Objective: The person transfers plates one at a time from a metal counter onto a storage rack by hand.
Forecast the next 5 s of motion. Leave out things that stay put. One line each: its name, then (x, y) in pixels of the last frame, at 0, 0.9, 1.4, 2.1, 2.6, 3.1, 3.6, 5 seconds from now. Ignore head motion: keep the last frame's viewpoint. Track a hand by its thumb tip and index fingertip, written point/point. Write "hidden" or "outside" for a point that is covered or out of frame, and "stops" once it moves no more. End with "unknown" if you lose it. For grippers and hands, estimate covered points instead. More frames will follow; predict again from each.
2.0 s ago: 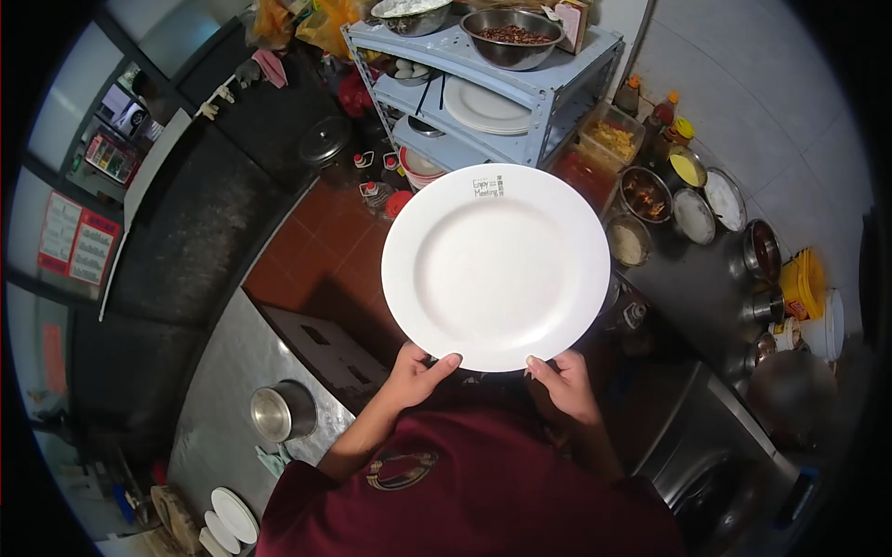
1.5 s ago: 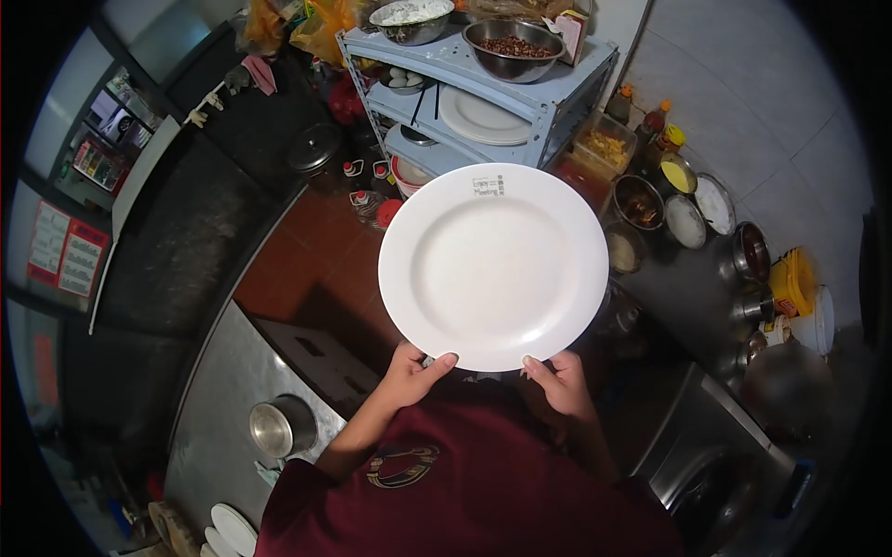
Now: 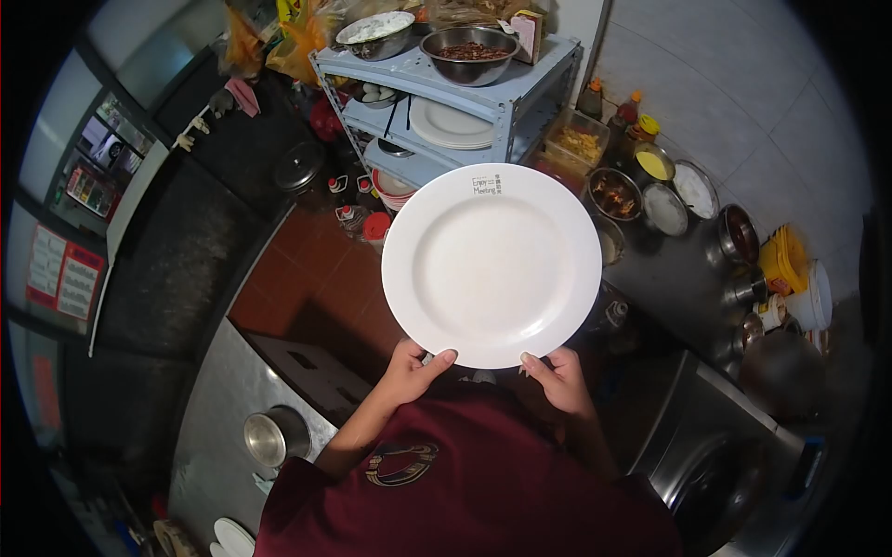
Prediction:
large white plate with logo: (492, 266) (489, 270) (460, 238) (422, 176) (427, 154) (447, 122) stops
left hand: (452, 353)/(459, 343) (458, 362)/(464, 350) (418, 305)/(427, 298) (371, 206)/(379, 209) (372, 166)/(381, 172) (388, 167)/(399, 167) (382, 213)/(387, 215) (429, 385)/(432, 392)
right hand: (527, 360)/(522, 360) (531, 365)/(527, 366) (486, 313)/(484, 320) (422, 217)/(420, 224) (414, 183)/(412, 193) (427, 164)/(428, 171) (411, 204)/(411, 213) (479, 354)/(477, 356)

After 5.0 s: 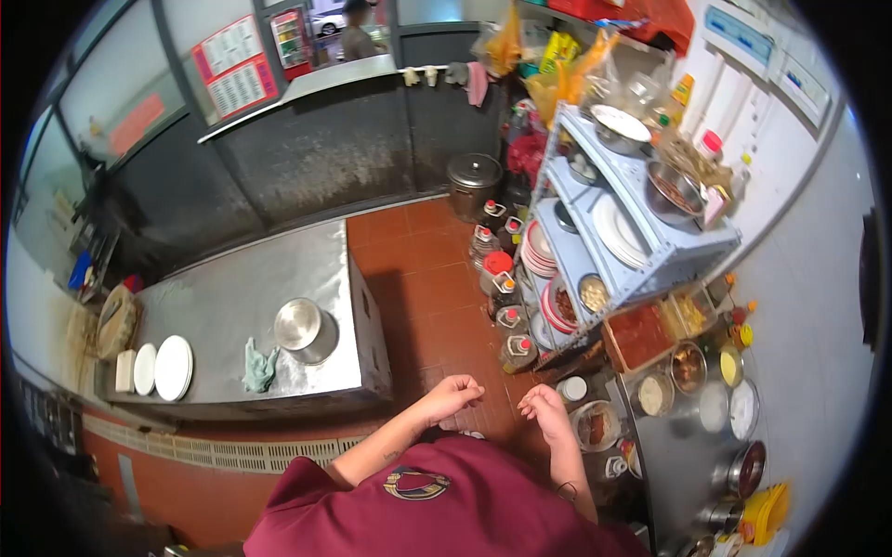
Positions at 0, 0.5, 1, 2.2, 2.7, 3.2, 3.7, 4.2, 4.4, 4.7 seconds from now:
left hand: (481, 389)/(478, 397) (313, 434)/(315, 442) (241, 464)/(246, 468) (177, 413)/(179, 414) (158, 398)/(162, 401) (154, 389)/(156, 396) (158, 390)/(158, 398) (153, 388)/(153, 392) (153, 393)/(153, 397) (152, 395)/(150, 399)
right hand: (529, 398)/(527, 399) (348, 419)/(346, 423) (241, 448)/(241, 451) (184, 382)/(183, 385) (176, 378)/(177, 382) (176, 374)/(184, 370) (178, 375)/(183, 379) (172, 374)/(176, 382) stops

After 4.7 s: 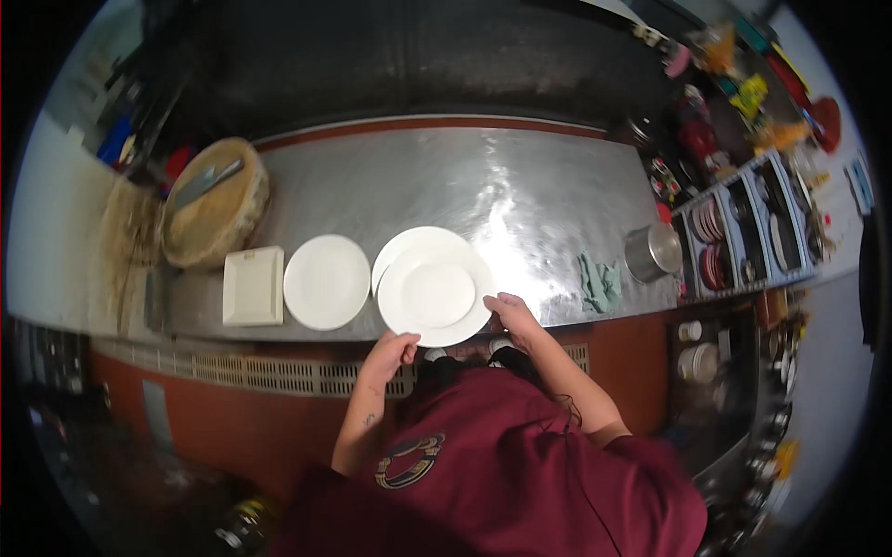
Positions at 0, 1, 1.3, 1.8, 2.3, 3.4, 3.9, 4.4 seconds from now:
white wide-rimmed plate: (436, 292) (588, 327) (647, 365) (683, 403) (705, 389) (725, 327) (743, 308) (751, 299)
left hand: (416, 336)/(411, 346) (568, 370)/(568, 366) (639, 400)/(638, 397) (678, 424)/(674, 426) (707, 394)/(703, 397) (736, 319)/(734, 323) (757, 306)/(756, 310) (769, 301)/(766, 304)
right hand: (485, 297)/(484, 307) (639, 363)/(632, 374) (681, 406)/(672, 411) (705, 444)/(699, 447) (722, 426)/(717, 430) (752, 353)/(747, 353) (773, 331)/(770, 335) (781, 325)/(777, 328)

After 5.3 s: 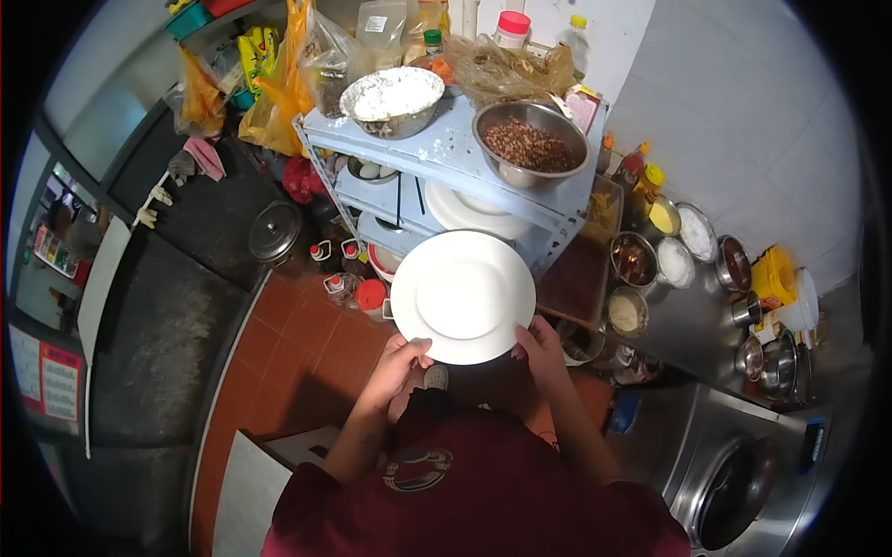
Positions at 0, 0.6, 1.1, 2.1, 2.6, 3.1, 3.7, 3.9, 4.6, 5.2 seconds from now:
white wide-rimmed plate: (463, 297) (474, 229) (475, 208) stops
left hand: (425, 342)/(431, 345) (430, 243)/(435, 245) (451, 222)/(444, 220) (458, 229)/(452, 211) (437, 260)/(434, 241) (456, 359)/(446, 370) (477, 477)/(473, 486) (481, 491)/(478, 499) outside outside
right hand: (518, 326)/(517, 332) (503, 266)/(500, 270) (485, 239)/(490, 243) (471, 272)/(478, 264) (470, 291)/(469, 287) (507, 345)/(510, 358) (511, 435)/(516, 441) (507, 452)/(509, 456) outside outside

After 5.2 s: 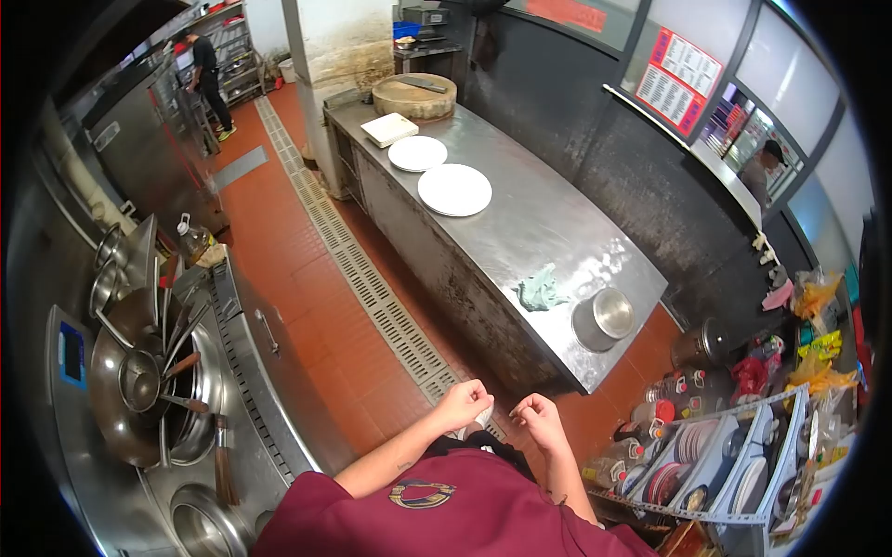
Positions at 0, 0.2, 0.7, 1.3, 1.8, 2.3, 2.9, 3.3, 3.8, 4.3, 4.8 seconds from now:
left hand: (492, 397)/(483, 402) (475, 376)/(467, 381) (464, 306)/(460, 313) (423, 273)/(419, 281) (382, 230)/(378, 237) (390, 213)/(386, 218) (412, 186)/(407, 188) (421, 180)/(416, 180) (421, 178)/(416, 180) (421, 176)/(415, 182) (424, 172)/(421, 177)
right hand: (521, 410)/(519, 410) (509, 384)/(508, 386) (498, 304)/(497, 305) (454, 267)/(456, 268) (414, 230)/(412, 230) (427, 218)/(425, 217) (453, 208)/(454, 210) (462, 205)/(465, 210) (466, 202)/(468, 207) (464, 203)/(459, 207) (465, 192)/(457, 197)

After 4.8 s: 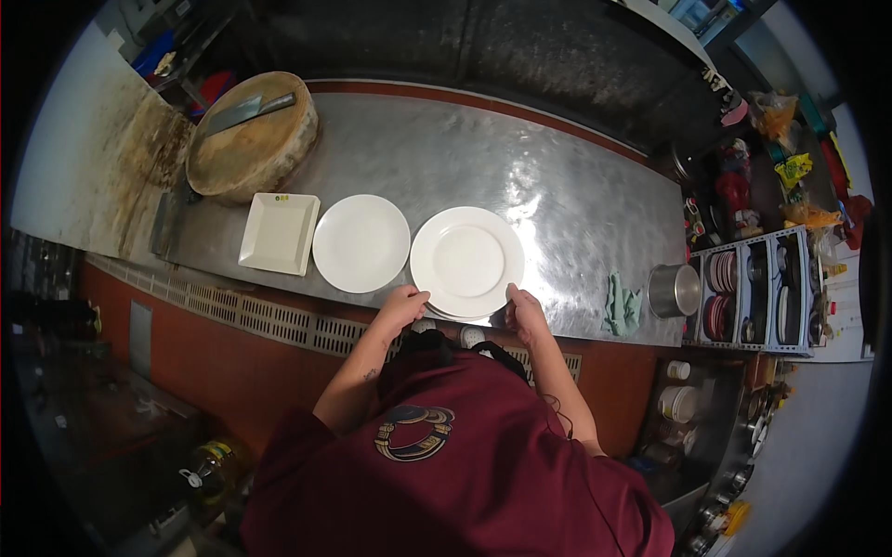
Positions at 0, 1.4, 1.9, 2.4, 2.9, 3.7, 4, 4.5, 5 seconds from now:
white wide-rimmed plate: (467, 262) (532, 305) (603, 369) (640, 415) (656, 426) (717, 406) (722, 393) (743, 379) (752, 372)
left hand: (428, 294)/(426, 300) (494, 323)/(496, 322) (578, 383)/(578, 377) (624, 422)/(623, 417) (649, 429)/(648, 423) (718, 394)/(718, 394) (723, 382)/(722, 382) (745, 376)/(744, 374) (756, 371)/(754, 369)
right hand: (512, 284)/(509, 301) (567, 349)/(559, 354) (621, 416)/(612, 419) (642, 460)/(634, 461) (653, 467)/(647, 468) (711, 440)/(705, 439) (720, 426)/(715, 426) (745, 408)/(741, 411) (757, 400)/(752, 404)

